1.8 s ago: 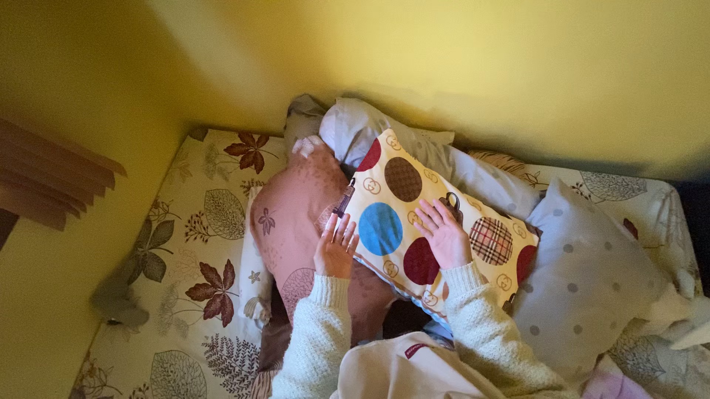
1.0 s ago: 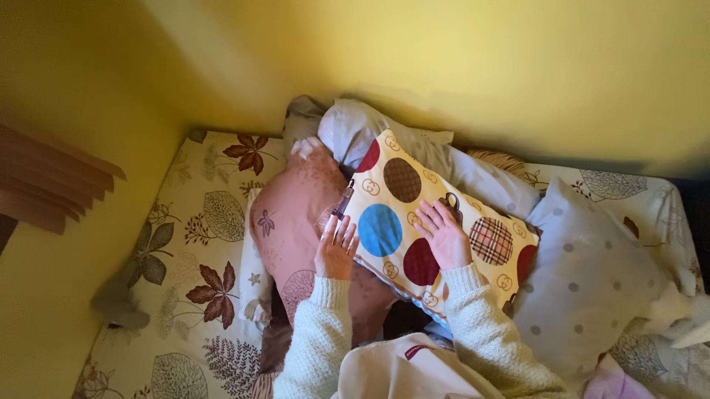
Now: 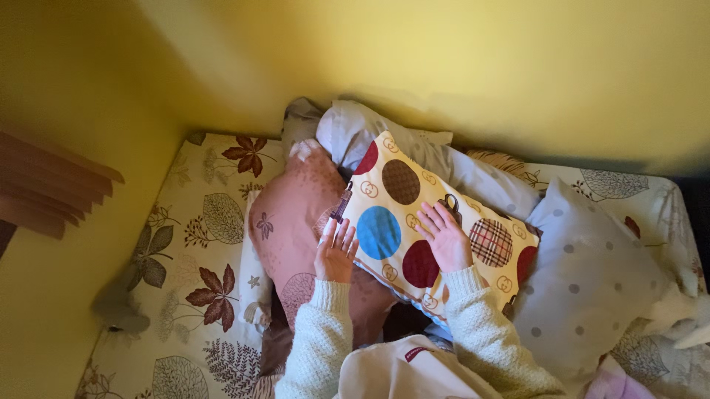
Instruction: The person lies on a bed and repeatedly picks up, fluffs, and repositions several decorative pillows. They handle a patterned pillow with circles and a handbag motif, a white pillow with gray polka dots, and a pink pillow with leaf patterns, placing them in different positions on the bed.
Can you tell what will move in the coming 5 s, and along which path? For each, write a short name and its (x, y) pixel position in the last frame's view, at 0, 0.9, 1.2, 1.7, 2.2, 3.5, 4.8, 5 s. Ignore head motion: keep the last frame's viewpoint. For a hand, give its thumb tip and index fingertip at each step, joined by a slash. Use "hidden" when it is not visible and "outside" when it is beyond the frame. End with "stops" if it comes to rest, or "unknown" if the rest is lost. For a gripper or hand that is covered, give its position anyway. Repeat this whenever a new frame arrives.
cream pillow with circles and handbag motif: (429, 229) (429, 229) (429, 229) (442, 222) (447, 226) (328, 212) (342, 210) (350, 226)
left hand: (325, 235)/(333, 220) (363, 212)/(362, 200) (380, 206)/(364, 184) (378, 199)/(347, 183) (377, 198)/(368, 190) (242, 281)/(240, 278) (323, 201)/(302, 190) (349, 229)/(324, 217)
right hand: (450, 217)/(435, 202) (476, 230)/(470, 217) (500, 236)/(511, 228) (503, 243)/(521, 243) (508, 246)/(523, 249) (391, 140)/(407, 122) (344, 191)/(341, 170) (367, 219)/(359, 199)

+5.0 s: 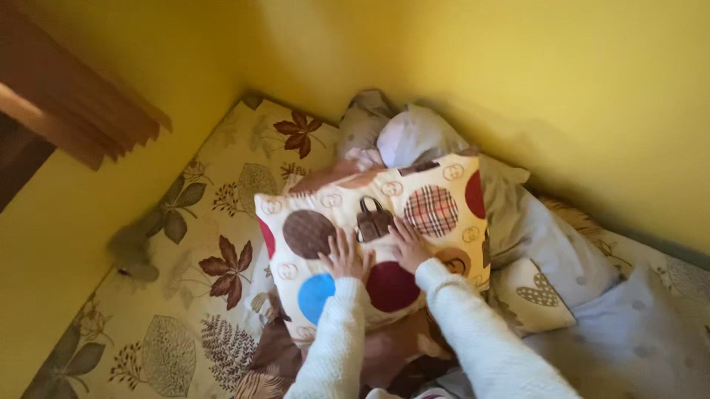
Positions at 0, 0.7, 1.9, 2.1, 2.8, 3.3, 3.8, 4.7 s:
cream pillow with circles and handbag motif: (377, 246) (359, 233) (383, 232) (380, 230) (381, 226) (381, 185) (376, 207) (392, 208)
left hand: (372, 246)/(351, 224) (392, 216)/(375, 194) (325, 211)/(298, 202) (305, 208)/(268, 217) (299, 197)/(273, 190) (268, 228)/(251, 223) (294, 259)/(234, 261) (390, 219)/(376, 199)
right hand: (393, 241)/(393, 218) (425, 208)/(432, 191) (392, 195)/(401, 175) (428, 181)/(474, 169) (461, 176)/(475, 167) (490, 175)/(500, 166) (439, 201)/(479, 185) (408, 211)/(413, 189)

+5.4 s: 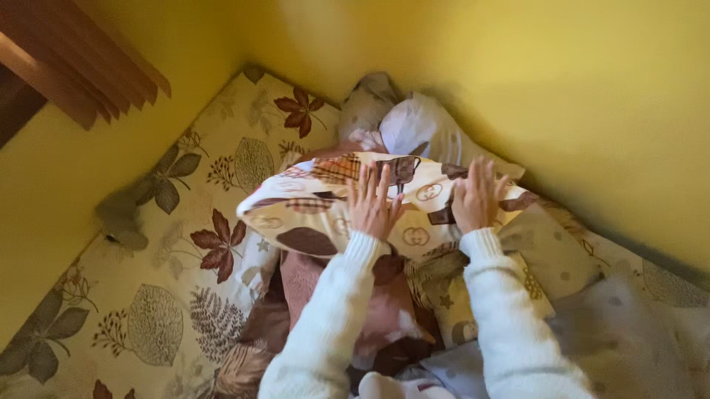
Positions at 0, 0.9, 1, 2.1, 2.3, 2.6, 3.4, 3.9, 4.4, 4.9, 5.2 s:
cream pillow with circles and handbag motif: (388, 205) (393, 228) (394, 229) (378, 215) (375, 214) (385, 216) (379, 230) (360, 245) (362, 228) (365, 226) (371, 224)
left hand: (400, 199)/(382, 170) (328, 202)/(298, 192) (326, 211)/(307, 202) (313, 261)/(308, 248) (290, 221)/(278, 209) (304, 215)/(287, 202) (361, 239)/(348, 220) (384, 235)/(378, 212) (300, 173)/(273, 170) (288, 199)/(279, 203) (275, 203)/(272, 204)
right hand: (462, 181)/(475, 161) (424, 194)/(450, 181) (426, 197)/(443, 193) (432, 245)/(435, 248) (423, 212)/(426, 201) (345, 224)/(346, 198) (399, 239)/(404, 218) (407, 237)/(415, 220) (431, 184)/(453, 167) (435, 188)/(469, 186) (454, 183)/(482, 181)

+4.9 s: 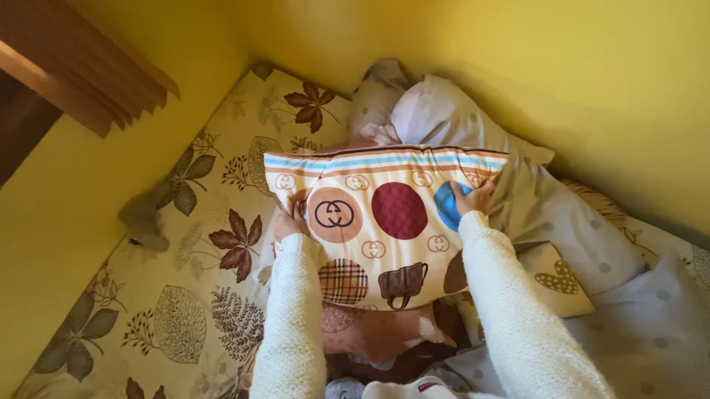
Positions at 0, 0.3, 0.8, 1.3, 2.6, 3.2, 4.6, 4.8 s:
cream pillow with circles and handbag motif: (379, 225) (386, 223) (385, 164) (393, 196) (388, 208) (374, 223) (389, 238) (387, 238)
left hand: (300, 202)/(290, 206) (285, 208)/(283, 208) (260, 258)/(273, 244) (286, 240)/(280, 232) (383, 204)/(372, 175) (398, 202)/(380, 175) (292, 226)/(271, 242) (278, 233)/(276, 243)
right hand: (452, 181)/(489, 177) (472, 175)/(502, 171) (531, 161)/(573, 153) (505, 179)/(549, 172) (416, 183)/(420, 162) (435, 182)/(447, 157) (456, 203)/(480, 204) (461, 205)/(475, 207)

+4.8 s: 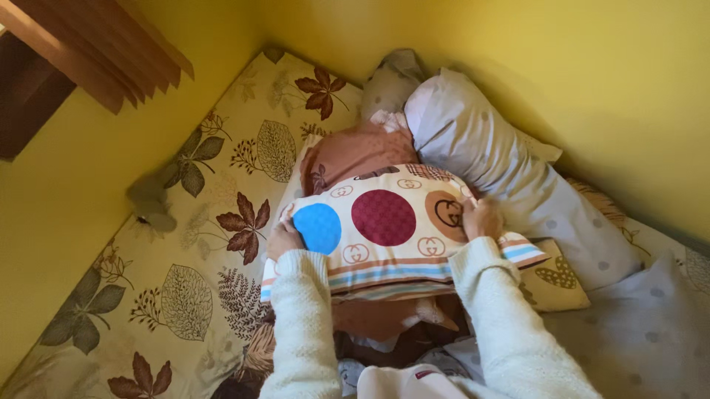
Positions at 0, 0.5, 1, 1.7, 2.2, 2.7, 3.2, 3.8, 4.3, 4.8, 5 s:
cream pillow with circles and handbag motif: (394, 229) (392, 190) (409, 196) (401, 202) (390, 202) (390, 202) (390, 202) (393, 204) (392, 207) (405, 193) (406, 192)
left hand: (287, 219)/(284, 229) (274, 225)/(276, 219) (310, 200)/(298, 184) (392, 206)/(385, 182) (287, 195)/(271, 188) (327, 184)/(313, 168) (373, 231)/(358, 209) (282, 219)/(263, 217) (299, 173)/(279, 174) (273, 151)/(276, 156) (290, 153)/(291, 163)
right hand: (467, 201)/(480, 204) (516, 199)/(511, 211) (478, 191)/(484, 178) (406, 206)/(406, 181) (504, 176)/(516, 171) (431, 159)/(441, 138) (400, 227)/(405, 205) (499, 190)/(517, 185) (493, 156)/(495, 164) (572, 141)/(560, 143) (551, 144)/(558, 143)

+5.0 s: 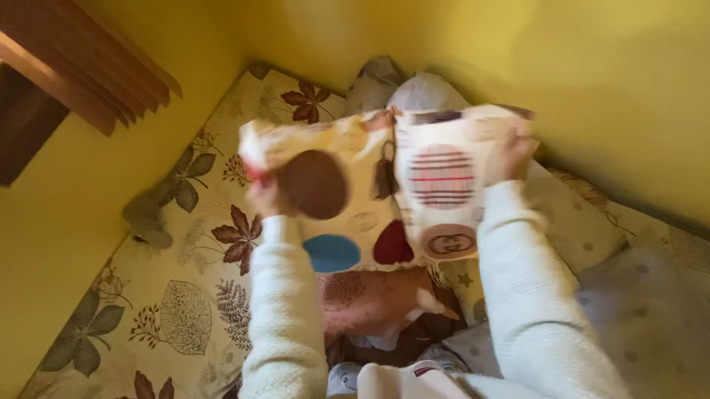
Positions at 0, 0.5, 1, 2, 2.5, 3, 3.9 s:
left hand: (271, 161)/(274, 171) (252, 177)/(252, 180) (309, 214)/(284, 215) (268, 206)/(256, 206) (335, 227)/(321, 208) (320, 228)/(305, 210) (288, 205)/(290, 205)
right hand: (525, 127)/(533, 125) (538, 128)/(536, 130) (453, 187)/(480, 192) (494, 141)/(498, 140) (424, 187)/(436, 165) (434, 194)/(442, 174) (493, 157)/(499, 154)

